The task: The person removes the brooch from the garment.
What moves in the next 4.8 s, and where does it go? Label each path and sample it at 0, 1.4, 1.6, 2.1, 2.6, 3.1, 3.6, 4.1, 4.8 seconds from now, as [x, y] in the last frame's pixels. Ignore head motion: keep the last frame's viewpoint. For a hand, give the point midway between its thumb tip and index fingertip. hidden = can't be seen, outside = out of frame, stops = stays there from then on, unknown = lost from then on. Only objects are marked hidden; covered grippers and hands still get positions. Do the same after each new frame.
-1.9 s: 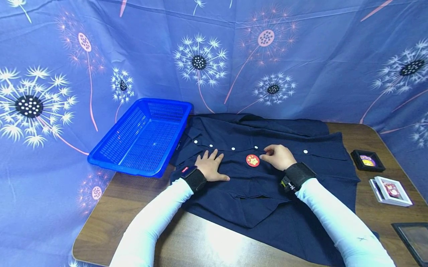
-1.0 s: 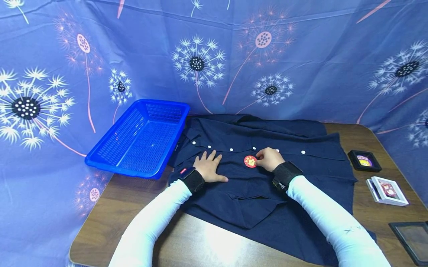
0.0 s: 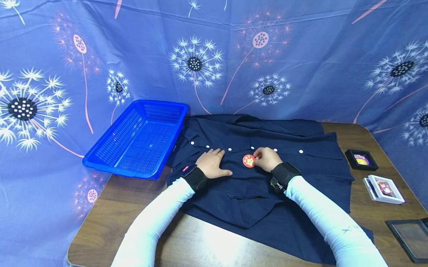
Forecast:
left hand: [232, 162] [247, 167] unknown
right hand: [259, 161] [261, 160] [261, 160] [259, 163] [257, 167] [256, 172] stops

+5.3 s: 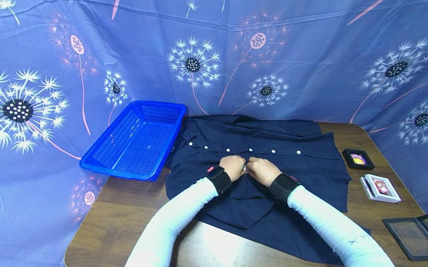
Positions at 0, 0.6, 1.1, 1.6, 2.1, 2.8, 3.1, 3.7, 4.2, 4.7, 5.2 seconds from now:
right hand: [252, 172] [251, 172] [251, 173] [252, 172] [251, 173] [253, 172] [255, 174] [255, 173] [255, 171] [256, 166] [257, 164]

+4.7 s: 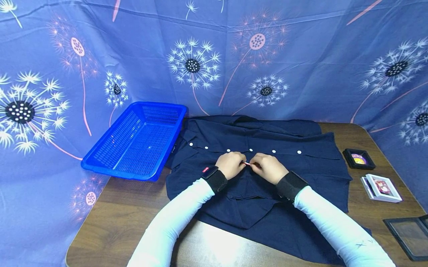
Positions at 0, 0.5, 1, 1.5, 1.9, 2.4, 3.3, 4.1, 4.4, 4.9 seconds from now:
round red brooch: [247, 164] [248, 163] [249, 162] [248, 162] [248, 161] [248, 161] [248, 163] [250, 164] [251, 160] [250, 151]
right hand: [256, 166] [257, 164] [259, 166] [259, 165] [259, 164] [259, 164] [259, 165] [260, 165] [261, 161] [260, 152]

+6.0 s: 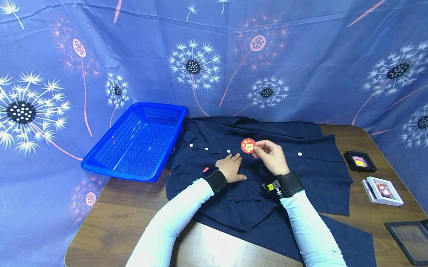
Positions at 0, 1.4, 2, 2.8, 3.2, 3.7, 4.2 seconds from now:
round red brooch: [248, 146] [251, 142] [246, 144] [243, 147] [242, 148] stops
left hand: [248, 169] [244, 146] [242, 147] [241, 149] stops

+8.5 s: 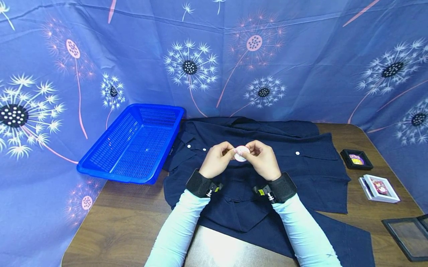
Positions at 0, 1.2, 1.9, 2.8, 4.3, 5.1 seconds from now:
round red brooch: [241, 153] [239, 152] [232, 147] [234, 150] [308, 157] [366, 184]
left hand: [240, 153] [238, 151] [230, 146] [232, 148] [236, 149] unknown
right hand: [247, 152] [248, 148] [245, 149] [246, 154] [323, 163] [386, 190]

